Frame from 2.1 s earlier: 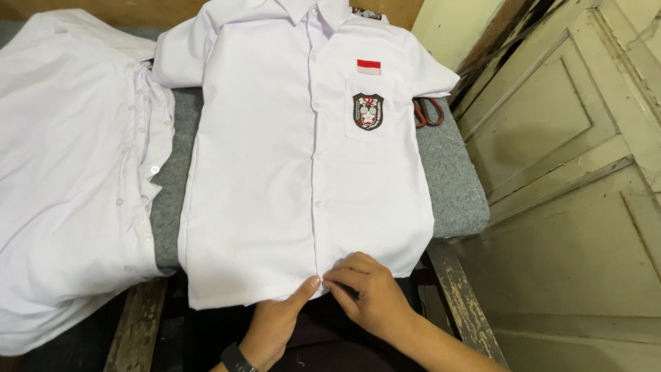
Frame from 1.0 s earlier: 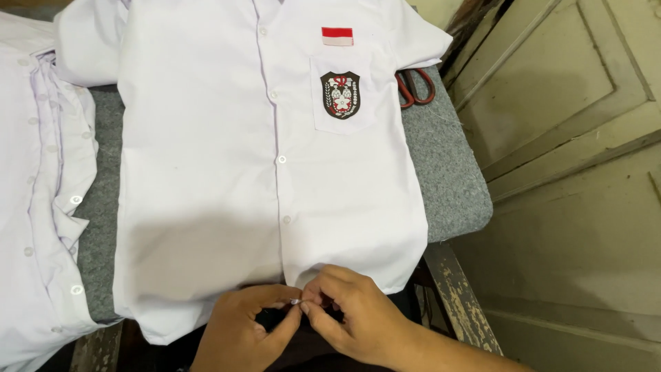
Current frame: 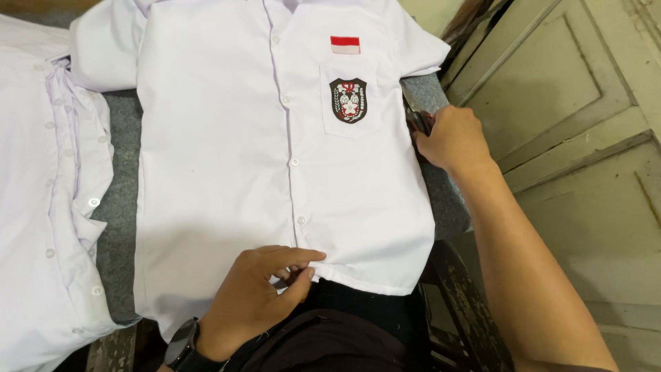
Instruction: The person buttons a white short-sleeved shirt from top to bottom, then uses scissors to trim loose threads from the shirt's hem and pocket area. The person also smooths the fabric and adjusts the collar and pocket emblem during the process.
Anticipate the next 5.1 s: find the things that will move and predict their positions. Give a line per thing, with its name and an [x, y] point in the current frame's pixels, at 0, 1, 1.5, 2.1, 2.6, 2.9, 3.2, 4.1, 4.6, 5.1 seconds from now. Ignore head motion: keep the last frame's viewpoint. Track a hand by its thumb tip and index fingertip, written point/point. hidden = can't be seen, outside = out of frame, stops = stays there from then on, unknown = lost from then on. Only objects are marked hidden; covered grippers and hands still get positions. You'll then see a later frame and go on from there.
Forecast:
red-handled scissors: [418, 117] [397, 296] [390, 288] [400, 277] [373, 283] [380, 269] [380, 268] [379, 264] [414, 300] [391, 293]
left hand: [309, 270]/[326, 261] [307, 280]/[305, 293] [306, 287]/[308, 295] [319, 301]/[320, 292] [331, 300]/[332, 278] [331, 298]/[333, 282] [329, 299]/[326, 289] [322, 291]/[317, 295] [319, 294]/[317, 294] [316, 293]/[314, 293]
right hand: [422, 136]/[438, 145] [412, 319]/[406, 286] [407, 311]/[402, 284] [405, 304]/[409, 279] [340, 305]/[361, 283] [341, 300]/[355, 260] [338, 292]/[360, 272] [353, 291]/[365, 269] [438, 332]/[458, 315] [410, 317]/[439, 304]

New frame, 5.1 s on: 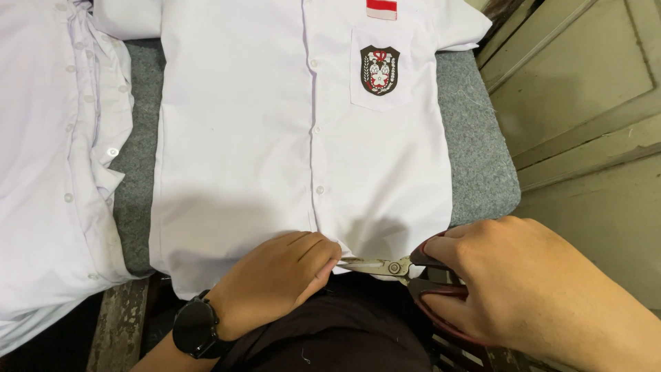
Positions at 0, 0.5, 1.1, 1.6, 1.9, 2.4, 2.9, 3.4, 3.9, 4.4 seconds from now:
red-handled scissors: [411, 271] [397, 268] [391, 268] [392, 270] [388, 270] [375, 271] [406, 300] [451, 274] [423, 269] [457, 249]
left hand: [331, 265]/[329, 265] [315, 269]/[324, 262] [311, 264]/[318, 267] [315, 271]/[321, 267] [313, 267]/[318, 270] [311, 269]/[316, 273] [285, 257]/[270, 268] [358, 299]/[331, 245] [365, 275]/[367, 250] [356, 272]/[368, 272]
right hand: [428, 297]/[460, 286] [411, 288]/[425, 270] [403, 292]/[415, 266] [404, 294]/[403, 259] [400, 294]/[399, 260] [386, 295]/[393, 265] [419, 326]/[412, 297] [433, 303]/[448, 282] [393, 283]/[411, 269] [435, 263]/[441, 248]

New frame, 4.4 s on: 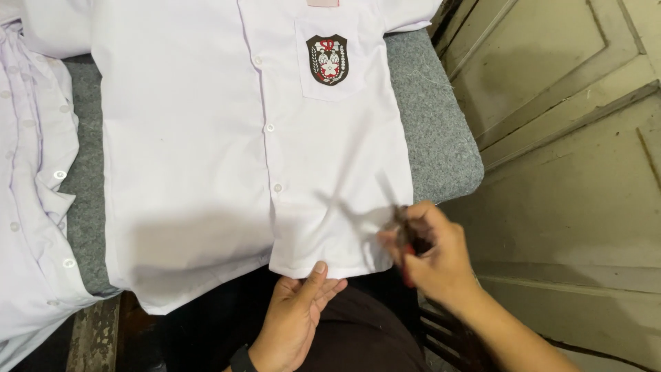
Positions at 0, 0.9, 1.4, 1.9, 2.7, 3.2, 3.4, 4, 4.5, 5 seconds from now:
white short-sleeved shirt with pocket emblem: [262, 124] [257, 126] [251, 123] [243, 123] [209, 134] [201, 140] [208, 134] [245, 127] stops
red-handled scissors: [403, 231] [431, 125] [468, 123] [409, 88] [425, 113] stops
left hand: [321, 265]/[334, 263] [219, 283]/[224, 272] [206, 274]/[204, 254] [201, 298]/[192, 276] [121, 313]/[100, 332] [94, 309]/[119, 308] [100, 306]/[116, 314] [93, 307]/[95, 316] [119, 296]/[104, 304] [302, 261]/[290, 200]
right hand: [398, 247]/[400, 232] [427, 141]/[437, 114] [446, 143]/[459, 124] [377, 137]/[381, 104] [178, 324]/[160, 308] [185, 330]/[167, 312] [264, 288]/[263, 277] [382, 239]/[379, 249] [383, 239]/[393, 236] [320, 232]/[317, 222]

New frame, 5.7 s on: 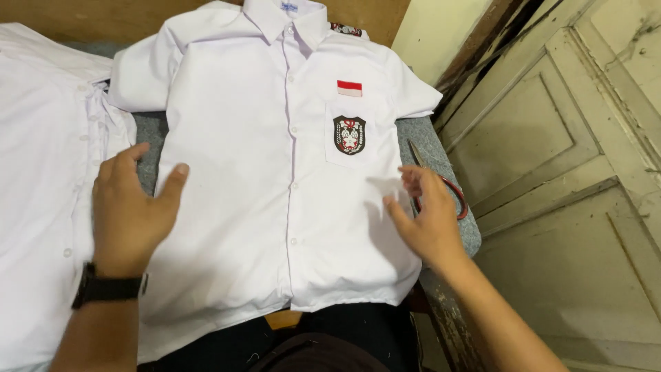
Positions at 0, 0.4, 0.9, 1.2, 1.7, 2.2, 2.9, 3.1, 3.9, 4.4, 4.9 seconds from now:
white short-sleeved shirt with pocket emblem: [288, 178] [285, 174] [285, 161] [285, 157] [284, 149] [283, 150] [283, 153] [283, 152] [284, 150] [283, 137] [285, 136]
left hand: [189, 173]/[155, 152] [164, 107]/[167, 114] [293, 106]/[294, 89] [314, 130]/[313, 90] [313, 128]/[315, 85] [313, 130]/[315, 86] [313, 130]/[314, 87] [313, 129]/[314, 87] [323, 118]/[326, 108] [326, 104]/[330, 98] [322, 103]/[321, 97]
right hand: [386, 201]/[397, 175] [381, 127]/[384, 114] [333, 122]/[333, 101] [328, 124]/[328, 107] [328, 127]/[323, 119] [327, 110]/[323, 111] [337, 110]/[335, 114] [339, 111]/[335, 108] [334, 115]/[331, 113] [337, 105]/[336, 108] [334, 102]/[335, 100]

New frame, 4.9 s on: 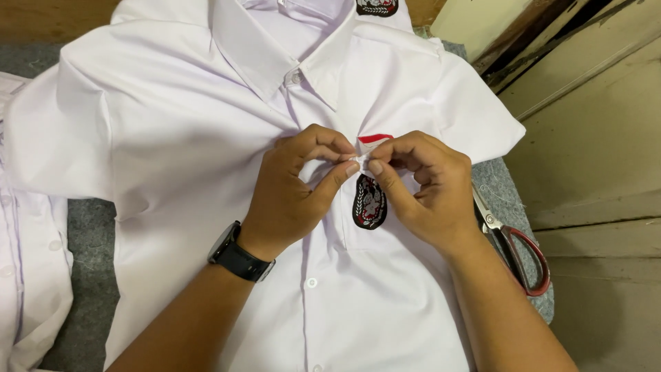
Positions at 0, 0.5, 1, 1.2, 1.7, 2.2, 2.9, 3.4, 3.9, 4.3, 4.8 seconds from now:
white short-sleeved shirt with pocket emblem: [299, 229] [302, 232] [302, 235] [304, 233] [304, 230] [307, 233] [310, 233] [312, 233] [308, 239] [304, 241] [302, 242]
left hand: [354, 161]/[354, 152] [350, 171]/[367, 157] [349, 158]/[354, 149] [344, 172]/[364, 160] [366, 171]/[370, 171] [360, 169]/[363, 156] [355, 176]/[365, 159] [357, 165]/[352, 177] [332, 169]/[349, 174] [327, 164]/[335, 165] [325, 165]/[334, 165]
right hand: [374, 158]/[376, 157] [368, 165]/[362, 168] [373, 164]/[360, 171] [379, 165]/[370, 175] [380, 180]/[390, 188] [378, 182]/[378, 180] [363, 169]/[373, 171] [365, 165]/[373, 177] [351, 172]/[365, 176] [514, 258]/[520, 247] [503, 278]/[503, 235]

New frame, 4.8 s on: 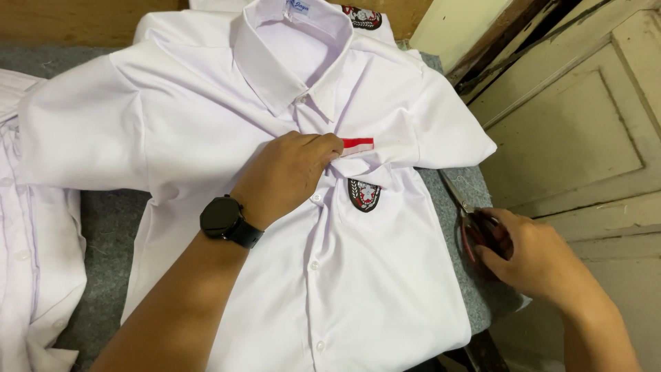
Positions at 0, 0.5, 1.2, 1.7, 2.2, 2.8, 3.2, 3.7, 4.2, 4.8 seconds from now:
red-handled scissors: [475, 221] [505, 203] [408, 157] [393, 156] [381, 158] [377, 157] [373, 159] stops
right hand: [482, 255]/[480, 219] [503, 231]/[484, 184] [421, 176]/[401, 147] [404, 174]/[390, 144] [393, 174]/[375, 150] [385, 177]/[374, 151] [378, 179]/[373, 152] [374, 181]/[374, 151] [377, 182]/[374, 150] [375, 187]/[374, 151]

